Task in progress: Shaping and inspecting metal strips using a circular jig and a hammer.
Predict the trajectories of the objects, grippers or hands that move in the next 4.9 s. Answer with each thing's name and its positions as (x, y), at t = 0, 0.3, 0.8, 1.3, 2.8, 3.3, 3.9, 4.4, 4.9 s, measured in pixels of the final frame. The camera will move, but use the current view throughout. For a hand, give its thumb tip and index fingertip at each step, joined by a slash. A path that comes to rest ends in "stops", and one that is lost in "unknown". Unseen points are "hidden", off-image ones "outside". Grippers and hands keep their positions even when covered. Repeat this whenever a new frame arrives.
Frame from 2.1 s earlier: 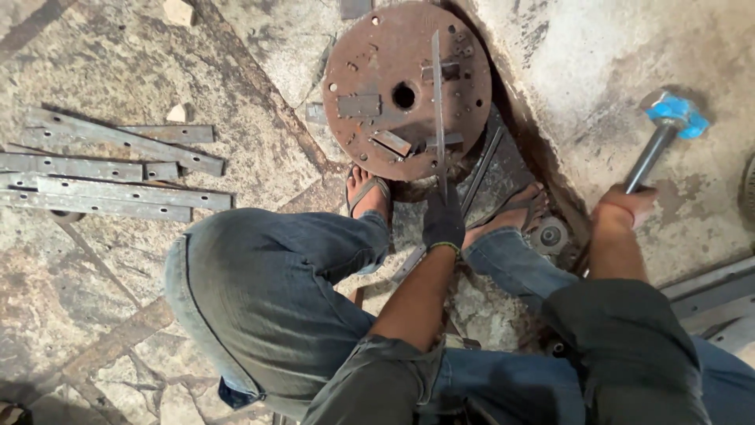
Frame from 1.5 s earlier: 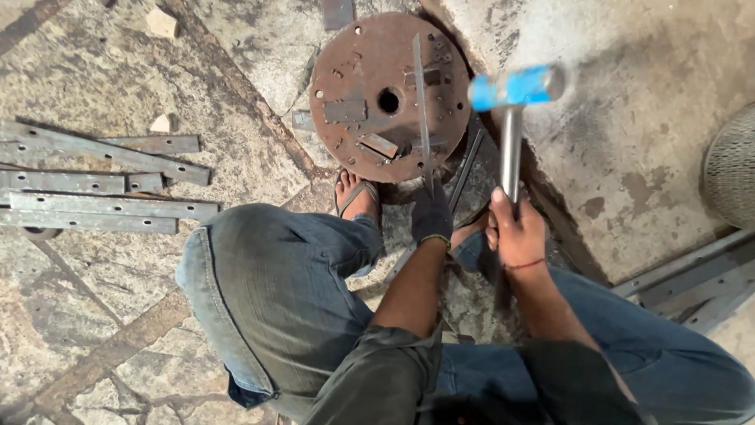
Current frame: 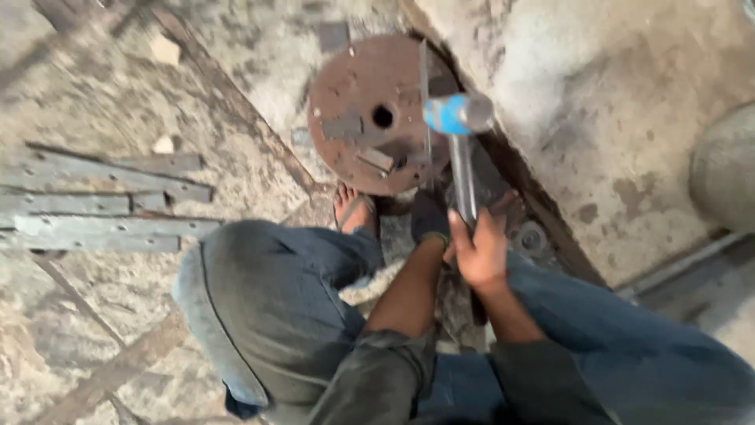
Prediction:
blue-headed hammer with steel handle: (462, 177) (544, 172) (470, 160) (460, 148) (559, 183) stops
flat grey metal strip with slotted holes: (426, 128) (415, 114) (414, 107) (433, 126) (528, 168) (541, 161) (596, 195) (596, 200) (595, 201)
long narrow steel straightedge bar: (457, 185) (457, 185) hidden hidden (430, 233) (422, 234) (543, 164) (582, 195) (580, 198)
left hand: (442, 183)/(434, 197) (432, 175)/(430, 184) (434, 180)/(429, 186) (444, 188)/(438, 203) (447, 215)/(435, 209) (424, 233)/(415, 228) (545, 151)/(537, 151) (585, 155)/(583, 153) (587, 154)/(581, 156)
right hand: (452, 217)/(472, 212) (502, 211)/(499, 204) (456, 194)/(469, 204) (457, 177)/(476, 182) (536, 169)/(524, 173) (535, 180)/(527, 182) (570, 226)/(567, 227) (576, 231)/(570, 233) (576, 232)/(567, 232)

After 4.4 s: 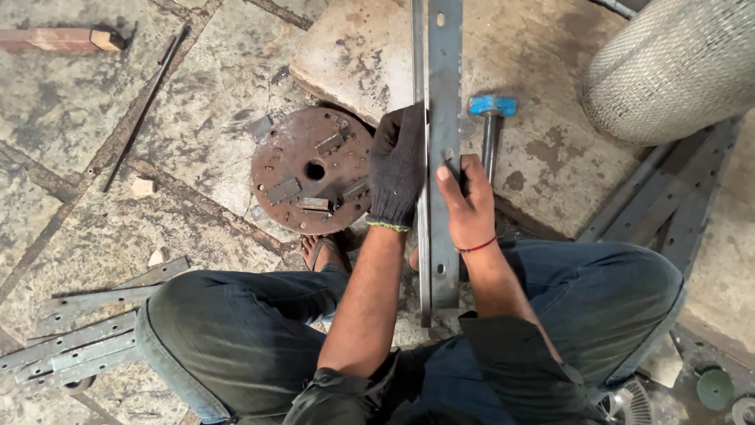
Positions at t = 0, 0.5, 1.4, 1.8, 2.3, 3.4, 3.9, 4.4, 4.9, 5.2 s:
flat grey metal strip with slotted holes: (445, 142) (443, 143) (445, 143) (468, 142) (445, 149) stops
right hand: (443, 170)/(446, 174) (440, 170)/(443, 174) (440, 170)/(445, 174) (468, 167)/(457, 150) (443, 174)/(451, 160) stops

